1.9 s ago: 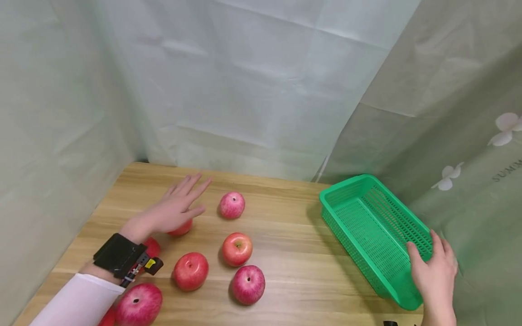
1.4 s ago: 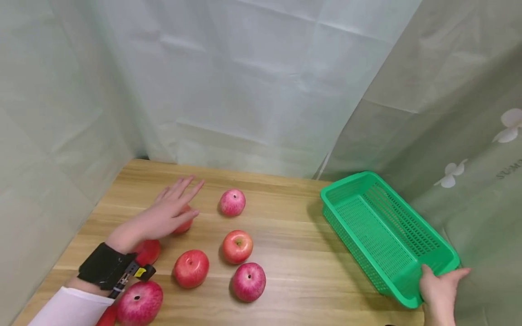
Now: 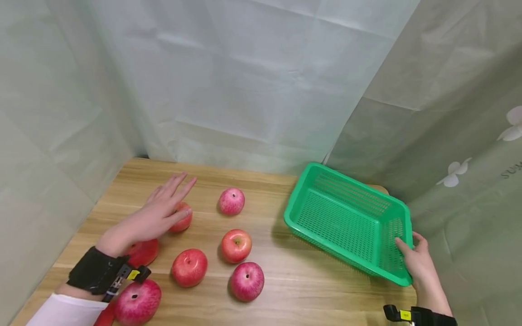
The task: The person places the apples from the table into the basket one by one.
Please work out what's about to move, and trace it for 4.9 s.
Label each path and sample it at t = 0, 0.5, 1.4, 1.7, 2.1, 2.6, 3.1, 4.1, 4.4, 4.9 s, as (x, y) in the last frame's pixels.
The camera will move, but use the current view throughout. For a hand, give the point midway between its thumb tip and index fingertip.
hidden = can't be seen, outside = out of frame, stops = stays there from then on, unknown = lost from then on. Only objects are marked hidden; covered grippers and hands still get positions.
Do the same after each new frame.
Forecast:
green plastic basket: (350, 224) (335, 213) (320, 209) (319, 208) (318, 208) (318, 208) (317, 207) (314, 206) stops
dark pink apple: (246, 281) (246, 281) (246, 281) (246, 281) (246, 281) (246, 281) (246, 281) (249, 285) (252, 289) (256, 288)
left hand: (184, 195) (186, 197) (197, 203) (203, 206) (224, 229) (252, 281) (251, 298) (250, 297) (252, 301) (253, 294)
right hand: (400, 233) (386, 215) (366, 204) (366, 203) (367, 203) (366, 203) (366, 203) (362, 201) stops

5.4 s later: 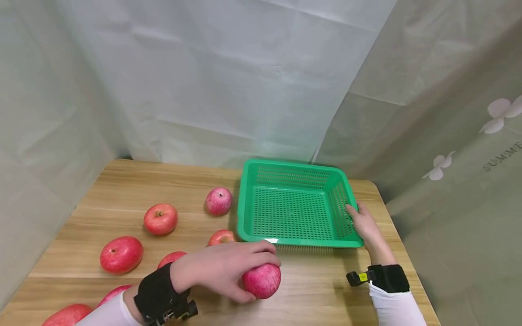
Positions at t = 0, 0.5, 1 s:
dark pink apple: (261, 279) (281, 238) (290, 208)
left hand: (259, 284) (280, 240) (285, 211)

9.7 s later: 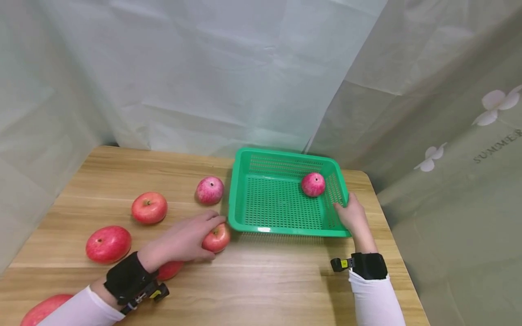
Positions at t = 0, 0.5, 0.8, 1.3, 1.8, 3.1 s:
orange-red apple: (214, 236) (214, 235) (214, 235) (213, 233) (213, 231) (202, 224)
left hand: (211, 238) (212, 237) (211, 237) (211, 234) (211, 232) (201, 225)

